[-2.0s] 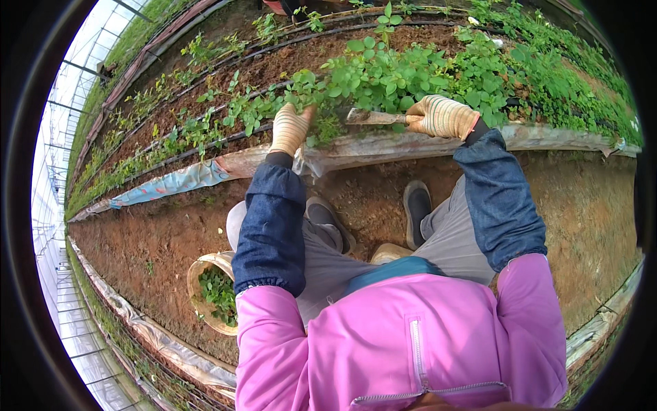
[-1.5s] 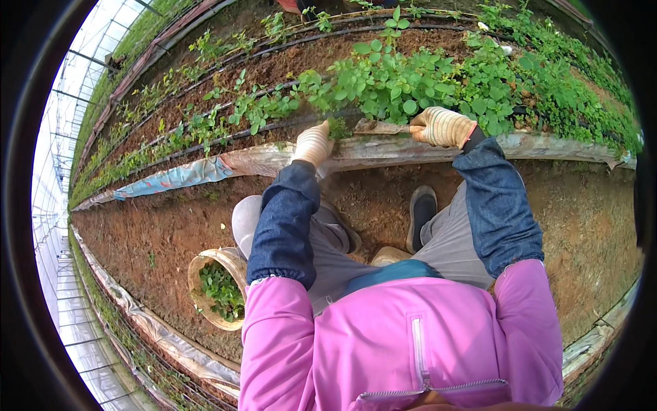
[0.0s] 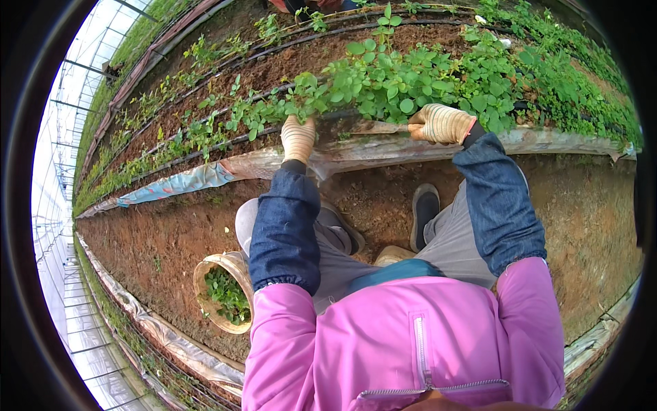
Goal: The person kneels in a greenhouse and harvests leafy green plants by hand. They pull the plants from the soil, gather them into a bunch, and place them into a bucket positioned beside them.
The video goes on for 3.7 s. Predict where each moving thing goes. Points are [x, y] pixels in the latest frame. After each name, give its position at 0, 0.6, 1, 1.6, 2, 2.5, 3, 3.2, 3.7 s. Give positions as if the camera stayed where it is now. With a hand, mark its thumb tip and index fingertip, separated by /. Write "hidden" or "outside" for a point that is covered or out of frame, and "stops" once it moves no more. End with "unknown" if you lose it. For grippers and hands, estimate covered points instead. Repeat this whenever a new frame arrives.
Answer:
flat metal weeding knife with wooden handle: [388, 127] [403, 108] [398, 100] [402, 98] stops
bunch of leafy green plants: [302, 108] [329, 106] [331, 96] [328, 87] [324, 86] [324, 84] [330, 78] [334, 70] [292, 40]
left hand: [320, 111]/[308, 112] [342, 119]/[334, 115] [351, 110]/[338, 112] [356, 94]/[343, 100] [355, 91]/[343, 91] [353, 84]/[346, 82] [352, 78]/[341, 85] [348, 72]/[335, 80] [305, 33]/[286, 47]
right hand: [419, 133]/[426, 134] [413, 116]/[424, 121] [415, 110]/[429, 117] [418, 104]/[441, 120] [422, 106]/[433, 116] [420, 106]/[432, 116] [419, 103]/[444, 122] stops

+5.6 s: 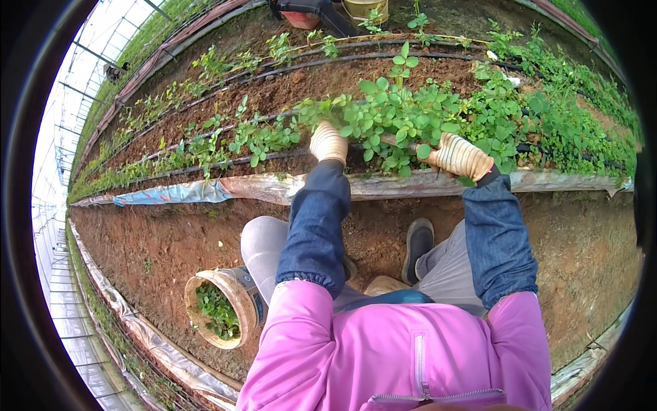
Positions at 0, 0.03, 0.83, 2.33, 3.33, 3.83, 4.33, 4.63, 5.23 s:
flat metal weeding knife with wooden handle: [402, 143] [402, 143] [402, 141] [402, 141] [378, 143] [378, 58] [356, 81] stops
bunch of leafy green plants: [322, 113] [322, 113] [320, 120] [325, 86] [306, 69] [260, 94] [253, 137] [242, 154] [243, 155]
left hand: [341, 133]/[329, 131] [340, 134]/[329, 131] [333, 129]/[325, 133] [340, 97]/[323, 98] [313, 72]/[309, 78] [267, 90]/[278, 87] [261, 134]/[271, 141] [246, 152]/[257, 154] [247, 155]/[259, 156]
right hand: [421, 151]/[439, 167] [420, 151]/[440, 167] [421, 150]/[434, 159] [421, 152]/[439, 165] [420, 162]/[412, 155] [410, 68]/[412, 70] [339, 58]/[345, 51] [347, 52]/[349, 51] [347, 53]/[348, 51]

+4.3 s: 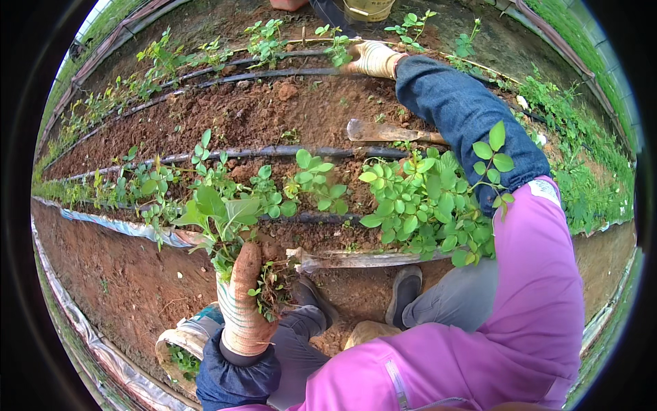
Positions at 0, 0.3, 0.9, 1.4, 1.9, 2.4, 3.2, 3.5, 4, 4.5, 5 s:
bunch of leafy green plants: [232, 247] [215, 265] [216, 266] [214, 267] [224, 257] [225, 251] [217, 260] [222, 247] [238, 232] [227, 244] [209, 231]
left hand: [247, 245]/[262, 249] [223, 269]/[238, 260] [225, 272]/[241, 262] [228, 274]/[243, 265] [229, 268]/[241, 254] [231, 266]/[246, 253] [231, 268]/[247, 265] [237, 261]/[252, 256] [247, 250]/[257, 246] [247, 244]/[256, 236] [219, 205]/[237, 202]
right hand: [345, 67]/[351, 56] [352, 57]/[354, 56] [351, 59]/[351, 54] [352, 61]/[354, 55] [346, 66]/[346, 56] [346, 53]/[347, 51] [345, 64]/[341, 54] [347, 61]/[345, 55] [340, 45]/[341, 50] [340, 35]/[346, 39] [402, 42]/[403, 53]

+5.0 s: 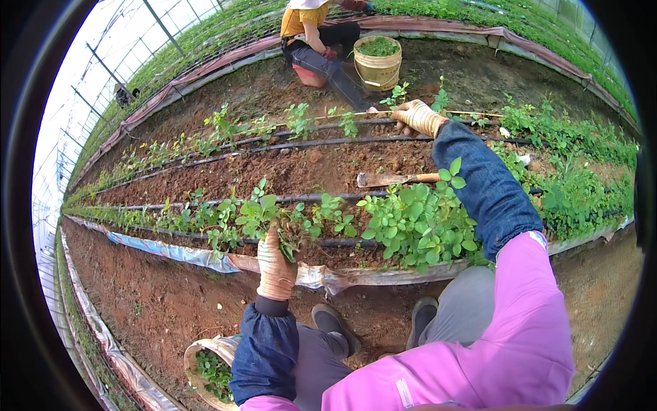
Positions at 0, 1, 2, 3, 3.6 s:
flat metal weeding knife with wooden handle: [400, 179] [400, 179] [385, 184] [377, 200] [337, 242]
bunch of leafy green plants: [267, 223] [221, 380] stops
left hand: [271, 221]/[282, 221] [193, 371]/[177, 370] [350, 263]/[346, 261] [361, 256]/[357, 252] [369, 271]/[375, 261]
right hand: [389, 112]/[393, 120] [521, 177]/[505, 175] [409, 183]/[414, 176] [419, 245]/[404, 237] [381, 282]/[372, 265]

